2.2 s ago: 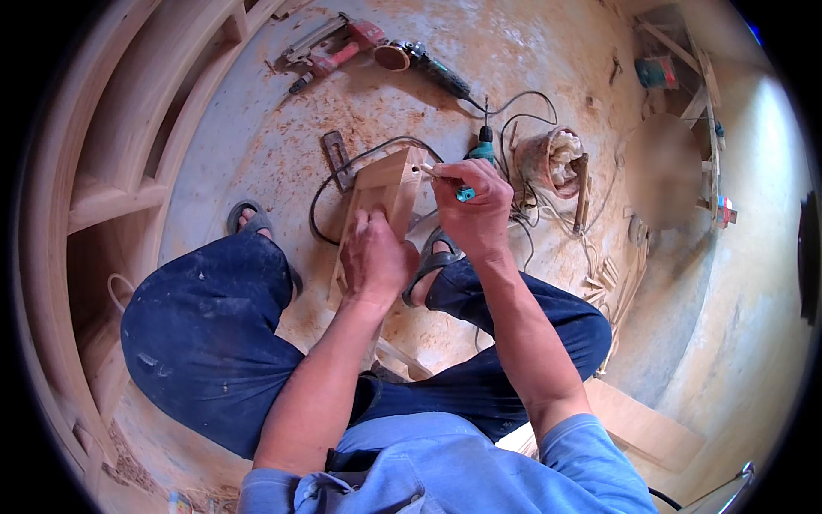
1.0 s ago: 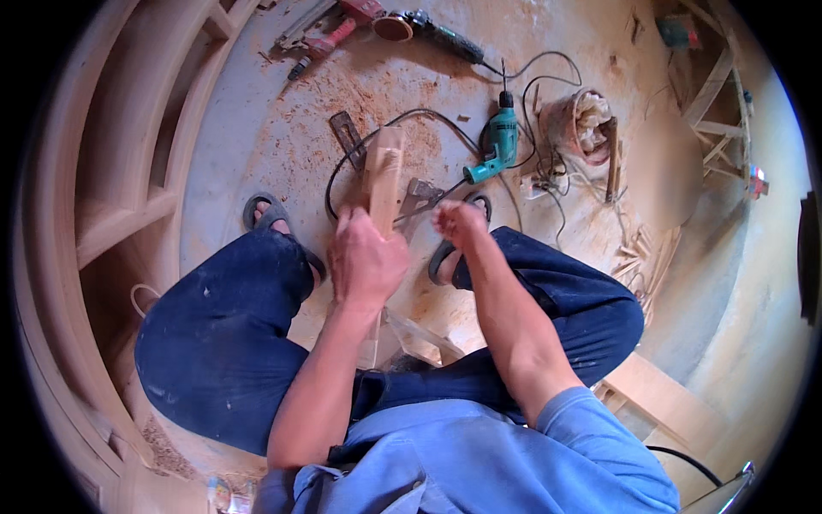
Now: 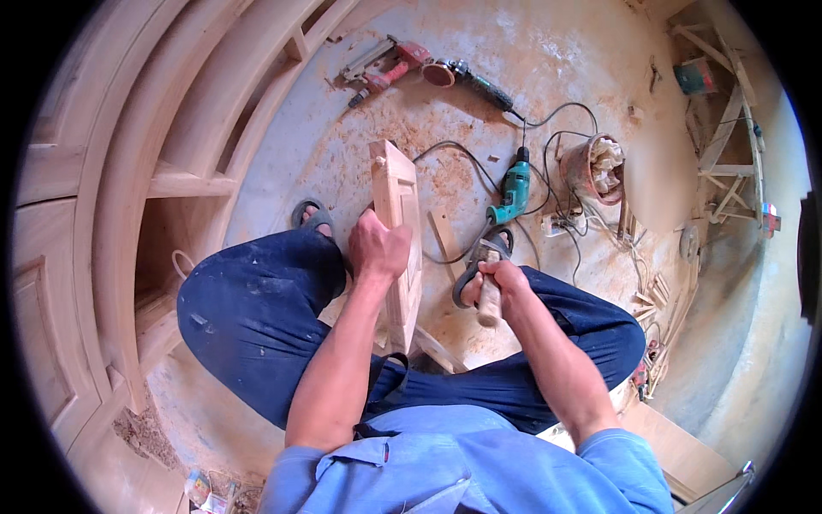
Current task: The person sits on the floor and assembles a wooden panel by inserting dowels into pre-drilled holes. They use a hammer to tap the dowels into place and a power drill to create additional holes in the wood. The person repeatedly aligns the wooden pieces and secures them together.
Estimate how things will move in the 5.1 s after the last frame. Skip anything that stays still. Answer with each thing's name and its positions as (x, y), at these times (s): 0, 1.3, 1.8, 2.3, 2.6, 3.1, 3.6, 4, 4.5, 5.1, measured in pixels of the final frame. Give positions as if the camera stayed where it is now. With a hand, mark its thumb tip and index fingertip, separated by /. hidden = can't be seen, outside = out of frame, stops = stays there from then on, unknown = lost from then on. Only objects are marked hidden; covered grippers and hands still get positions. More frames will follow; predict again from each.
wooden cabinet door panel: (401, 238) (368, 206) (367, 201) (359, 232) (366, 219) (417, 201) (398, 221) (359, 259) (375, 218) (376, 218)
hatchet-style hammer with wooden handle: (491, 280) (409, 158) (403, 158) (441, 205) (445, 259) (443, 271) stops
small wooden dowel: (378, 158) hidden hidden (351, 142) (335, 132) hidden hidden hidden hidden hidden
small wooden dowel: (493, 158) (493, 158) (493, 158) (493, 158) (493, 158) (493, 158) (493, 158) (493, 158) (493, 158) (507, 134)
left hand: (397, 225)/(384, 220) (375, 202)/(362, 198) (376, 203)/(368, 196) (362, 206)/(350, 202) (360, 217)/(353, 207) (298, 175)/(306, 158) (416, 223)/(389, 211) (359, 232)/(349, 214) (375, 226)/(357, 203) (368, 227)/(352, 204)
right hand: (480, 262)/(480, 265) (425, 200)/(439, 181) (424, 197)/(436, 178) (426, 219)/(435, 216) (439, 255)/(445, 261) (522, 224)/(508, 200) (390, 280)/(402, 261) (416, 257)/(414, 254) (469, 188)/(469, 176) (506, 141)/(500, 136)

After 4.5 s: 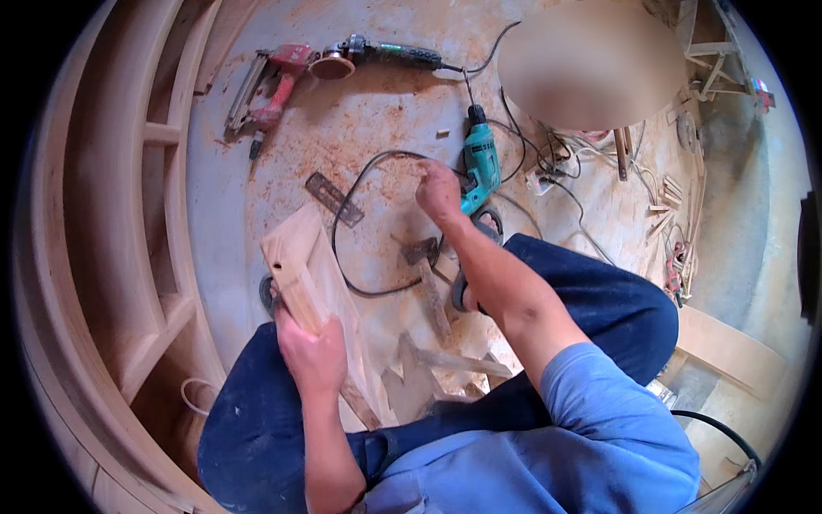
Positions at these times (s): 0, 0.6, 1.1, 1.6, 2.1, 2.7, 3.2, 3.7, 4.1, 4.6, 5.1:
wooden cabinet door panel: (324, 306) (326, 301) (299, 293) (237, 262) (255, 244) (233, 250) (240, 248) (241, 249) (260, 245) (296, 291) (322, 306)
small wooden dowel: (443, 132) (445, 106) (611, 301) hidden hidden hidden hidden hidden (563, 276) (580, 261) (585, 292)
left hand: (328, 319)/(298, 296) (321, 321)/(295, 298) (256, 292)/(247, 286) (224, 308)/(219, 299) (244, 299)/(242, 298) (222, 308)/(219, 306) (223, 301)/(222, 304) (230, 302)/(224, 306) (252, 286)/(250, 291) (270, 282)/(265, 278) (327, 292)/(314, 275)
right hand: (427, 179)/(422, 165) (448, 113)/(438, 109) (606, 298)/(605, 294) (550, 273)/(548, 270) (558, 281)/(558, 271) (555, 274)/(553, 270) (555, 274)/(554, 269) (556, 271)/(556, 266) (561, 281)/(560, 276) (581, 263)/(579, 260) (619, 273)/(608, 261)

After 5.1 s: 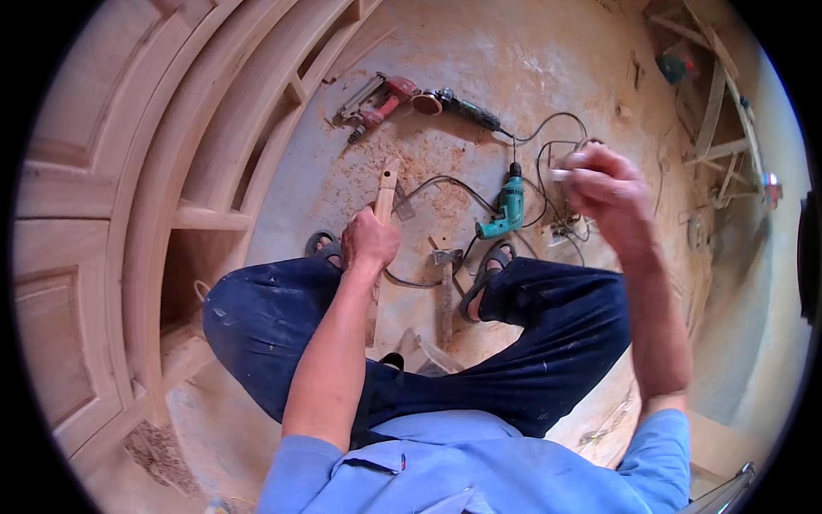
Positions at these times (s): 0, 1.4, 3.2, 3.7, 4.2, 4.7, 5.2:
wooden cabinet door panel: (380, 238) (391, 206) (382, 205) (386, 201) (366, 240) (459, 149) (470, 98)
hatchet-style hammer with wooden handle: (446, 289) (446, 289) (412, 193) (421, 193) (447, 278) (447, 291) (447, 291)
small wooden dowel: (560, 175) (406, 173) hidden hidden (356, 177) (467, 212) hidden
left hand: (391, 224)/(383, 215) (400, 225)/(390, 219) (392, 224)/(379, 214) (395, 222)/(384, 213) (365, 232)/(355, 224) (419, 218)/(447, 174) (319, 139)/(303, 107)
right hand: (579, 175)/(573, 171) (466, 236)/(470, 243) (408, 212)/(423, 190) (411, 207)/(425, 194) (434, 259)/(435, 268) (562, 75)/(509, 96) (559, 162)/(558, 128)

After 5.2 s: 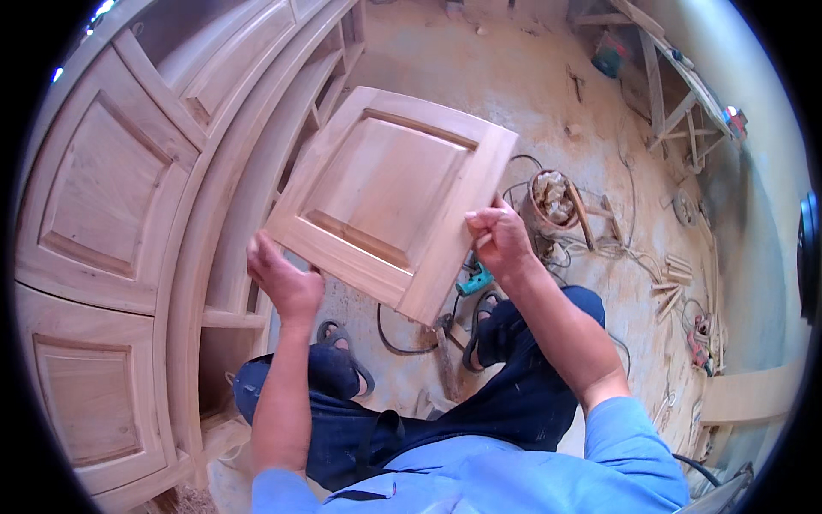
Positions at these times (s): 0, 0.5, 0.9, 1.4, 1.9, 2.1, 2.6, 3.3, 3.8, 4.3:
wooden cabinet door panel: (388, 193) (380, 176) (375, 184) (364, 201) (378, 231) (353, 265) (428, 211) (441, 267) (427, 261) (419, 271)
small wooden dowel: hidden hidden (506, 164) (490, 204) hidden hidden hidden hidden hidden (377, 225)
left hand: (291, 251)/(275, 230) (261, 225)/(278, 212) (251, 230)/(265, 212) (247, 227)/(263, 208) (274, 191)/(284, 186) (409, 231)/(389, 208) (245, 208)/(290, 192) (380, 215)/(410, 209) (395, 212)/(411, 210) (393, 275)/(390, 263)
right hand: (473, 216)/(470, 187) (466, 234)/(463, 191) (452, 239)/(448, 205) (445, 261)/(446, 228) (540, 197)/(557, 167) (428, 264)/(425, 216) (530, 215)/(511, 184) (472, 219)/(453, 221) (474, 219)/(462, 220) (482, 211)/(472, 209)

